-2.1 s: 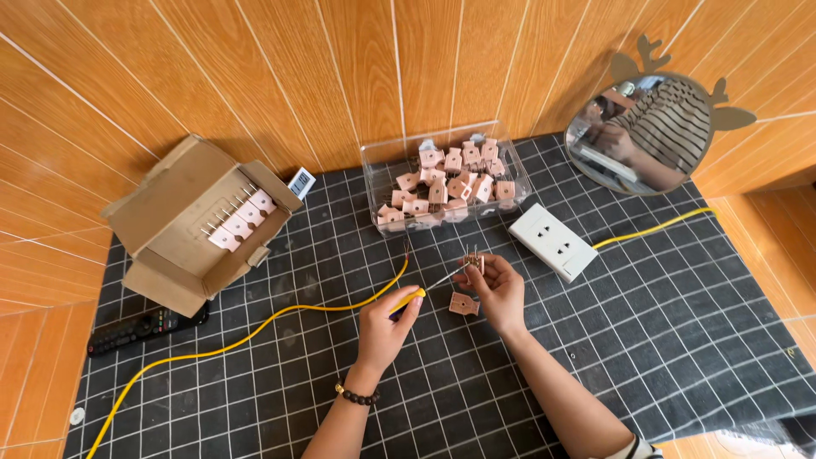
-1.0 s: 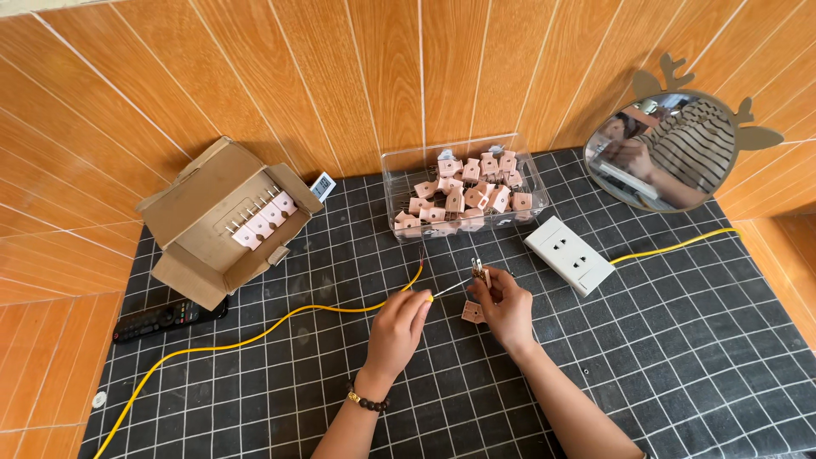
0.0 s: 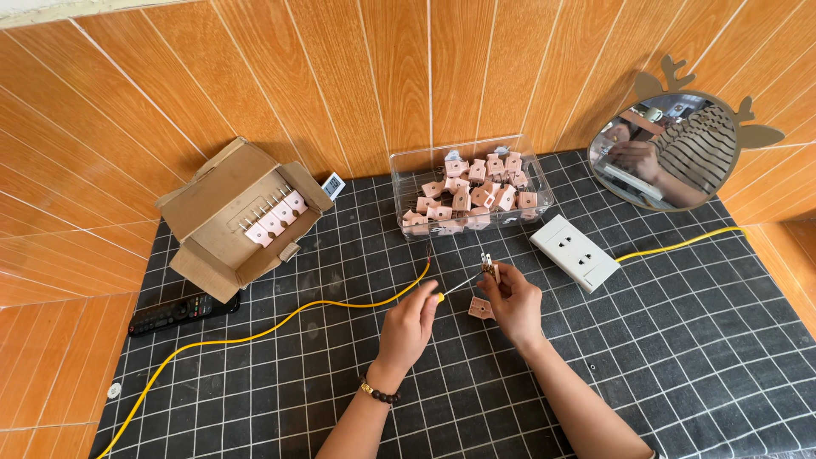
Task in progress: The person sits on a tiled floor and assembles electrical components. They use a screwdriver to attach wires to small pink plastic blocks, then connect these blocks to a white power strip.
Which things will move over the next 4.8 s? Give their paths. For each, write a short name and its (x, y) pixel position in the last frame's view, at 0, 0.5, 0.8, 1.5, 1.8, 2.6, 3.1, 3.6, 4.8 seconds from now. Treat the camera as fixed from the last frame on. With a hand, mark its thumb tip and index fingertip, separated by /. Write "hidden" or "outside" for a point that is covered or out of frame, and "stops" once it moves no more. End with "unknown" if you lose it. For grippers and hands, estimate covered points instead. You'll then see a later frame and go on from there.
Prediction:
yellow-handled screwdriver: (440, 297) (440, 298) (445, 297) (430, 298) (426, 302) (416, 313) (416, 313) hidden hidden
pink plug body with prongs: (491, 272) (492, 271) (493, 271) (523, 257) (528, 254) (512, 262) (484, 284) (482, 283) (465, 292)
pink plug cover: (481, 309) (481, 309) (481, 309) (481, 309) (481, 309) (471, 319) (463, 304) (462, 299) (461, 296)
left hand: (433, 299)/(437, 284) (433, 299)/(434, 280) (439, 303)/(444, 289) (431, 301)/(435, 292) (464, 318)/(468, 302) (480, 336)/(478, 315) (474, 319)/(459, 311) (469, 313)/(458, 291) (460, 310)/(460, 282)
right hand: (487, 277)/(491, 264) (490, 279)/(492, 266) (488, 278)/(491, 265) (518, 260)/(517, 252) (524, 255)/(523, 247) (509, 258)/(505, 253) (481, 278)/(475, 273) (480, 278)/(474, 274) (460, 288)/(449, 280)

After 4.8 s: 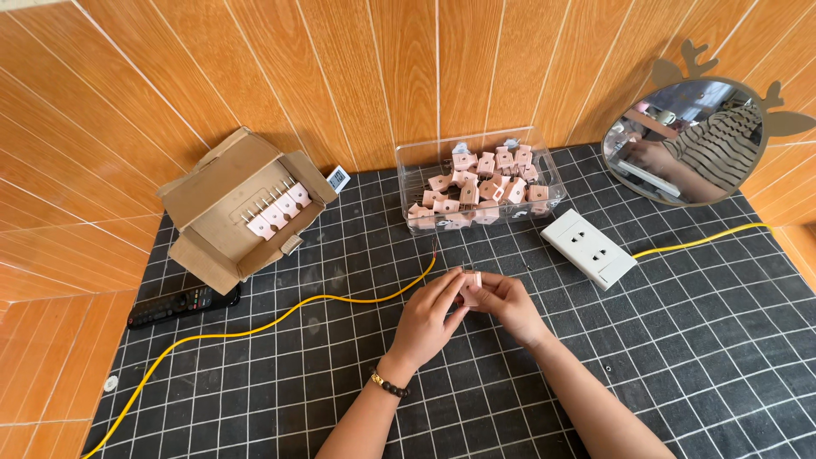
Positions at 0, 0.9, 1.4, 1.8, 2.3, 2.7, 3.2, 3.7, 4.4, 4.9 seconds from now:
pink plug body with prongs: (472, 287) (464, 295) (457, 296) (460, 298) (459, 295) (460, 292) (500, 259) (502, 257) (494, 261) (494, 263)
pink plug cover: (468, 291) (463, 295) (459, 297) (461, 299) (461, 298) (459, 292) (500, 259) (502, 256) (493, 262) (494, 263)
left hand: (466, 305)/(466, 275) (458, 292)/(462, 285) (451, 288)/(457, 286) (455, 289)/(460, 288) (454, 286)/(457, 288) (457, 291)/(457, 287) (432, 297)/(439, 281) (452, 296)/(450, 282) (448, 294)/(450, 288) (439, 286)/(440, 290)
right hand: (466, 283)/(455, 274) (457, 304)/(454, 297) (526, 268)/(528, 260) (524, 265)/(522, 261) (463, 296)/(461, 290) (453, 299)/(450, 289) (497, 260)/(491, 260) (493, 265)/(498, 257) (485, 275)/(497, 263) (485, 271)/(491, 268)

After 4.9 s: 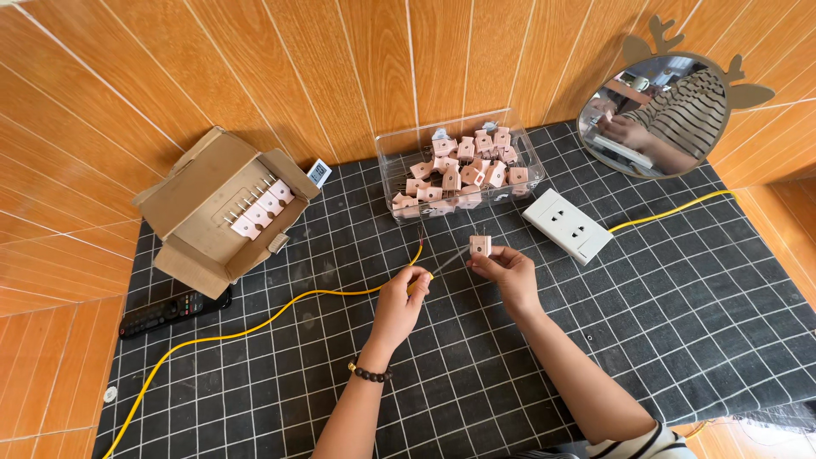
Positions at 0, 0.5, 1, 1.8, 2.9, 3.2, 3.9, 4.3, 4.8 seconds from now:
pink plug body with prongs: (479, 247) (451, 288) (443, 286) (451, 286) (451, 288) (450, 285) (446, 284) (452, 280) (462, 261)
pink plug cover: (479, 247) (451, 288) (443, 286) (451, 286) (451, 288) (450, 285) (446, 284) (452, 280) (462, 261)
left hand: (428, 274)/(430, 278) (452, 284)/(444, 289) (440, 278)/(433, 298) (450, 282)/(444, 295) (445, 278)/(439, 293) (442, 276)/(436, 290) (442, 277)/(435, 287) (432, 278)/(432, 274) (434, 285)/(428, 276)
right hand: (471, 256)/(476, 252) (446, 304)/(452, 291) (582, 345)/(581, 332) (554, 325)/(554, 310) (453, 281)/(465, 275) (456, 280)/(463, 271) (445, 296)/(451, 271) (452, 290)/(460, 271) (462, 271)/(472, 255)

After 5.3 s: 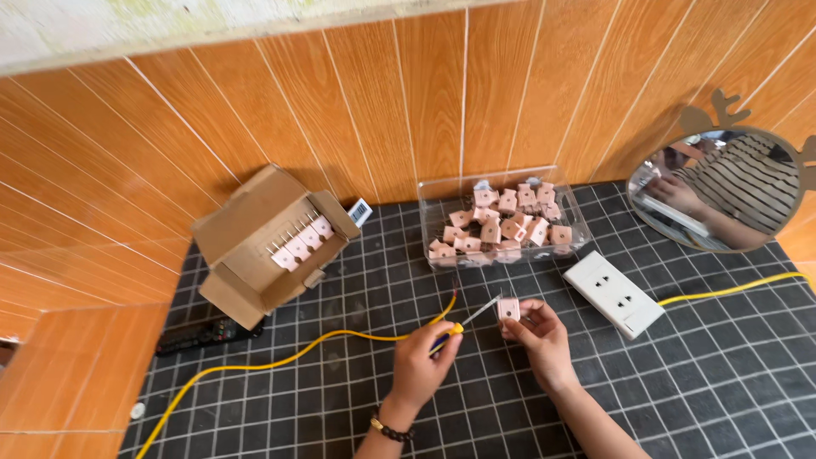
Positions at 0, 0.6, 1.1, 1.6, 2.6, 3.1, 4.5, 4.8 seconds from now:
left hand: (460, 336)/(453, 326) (462, 338)/(459, 336) (461, 337)/(460, 337) (465, 342)/(468, 331) (462, 338)/(467, 329) (462, 335)/(464, 323) (464, 339)/(468, 330) (466, 342)/(469, 334)

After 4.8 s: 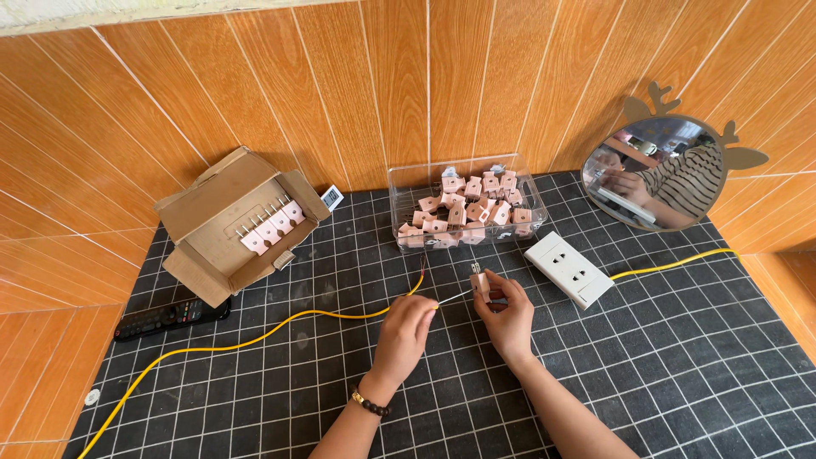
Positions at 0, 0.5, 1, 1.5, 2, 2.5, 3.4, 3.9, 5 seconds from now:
yellow-handled screwdriver: (437, 305) (435, 304) (430, 309) (432, 306) (442, 309) (442, 315) (424, 322) stops
pink plug body with prongs: (481, 284) (479, 285) (480, 284) (480, 285) (484, 281) (478, 289) hidden hidden (240, 252)
pink plug cover: (479, 286) (478, 287) (478, 286) (479, 286) (483, 282) (477, 290) hidden hidden (240, 252)
left hand: (433, 313)/(436, 305) (430, 312)/(436, 304) (422, 309)/(417, 287) (428, 310)/(430, 297) (430, 317)/(442, 312) (443, 325)/(444, 313) (289, 243)/(294, 248) (231, 245)/(230, 247) (430, 227)/(422, 215)
right hand: (478, 295)/(485, 272) (477, 296)/(485, 272) (478, 296)/(485, 272) (475, 296)/(489, 271) (483, 292)/(491, 268) (478, 299)/(478, 276) (435, 337)/(443, 291) (435, 336)/(434, 307) (438, 329)/(433, 316)

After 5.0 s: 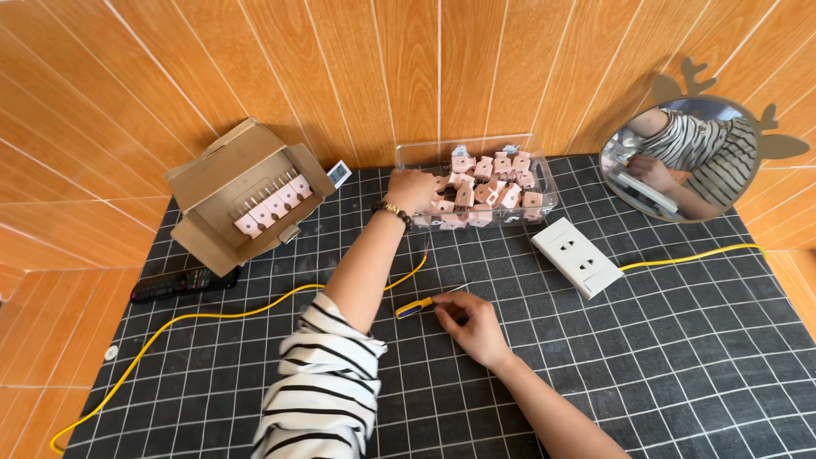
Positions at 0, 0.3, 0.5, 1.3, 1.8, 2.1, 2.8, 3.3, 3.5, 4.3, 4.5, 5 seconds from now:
yellow-handled screwdriver: (426, 302) (426, 302) (426, 302) (428, 301) (429, 300) (426, 278) (436, 280) (439, 283) (439, 284) (434, 280) stops
pink two-pin plug: (442, 207) (444, 207) (445, 207) (455, 290) (474, 274) (482, 266) (496, 259) (498, 260) (497, 260) (494, 261) stops
left hand: (438, 208)/(431, 196) (443, 204)/(434, 196) (434, 202)/(428, 198) (459, 285)/(459, 273) (426, 315)/(429, 292) (421, 279)/(427, 273) (437, 287)/(435, 273) (438, 290)/(438, 278) (438, 290)/(438, 278) (434, 286)/(434, 274) stops
right hand: (437, 312)/(434, 298) (437, 315)/(430, 304) (437, 312)/(429, 303) (465, 279)/(452, 271) (490, 268)/(477, 261) (498, 262)/(489, 259) (513, 253)/(504, 259) (515, 252)/(503, 258) (515, 253)/(503, 258) (509, 255)/(506, 263) (509, 255)/(506, 263) (500, 259)/(499, 261)

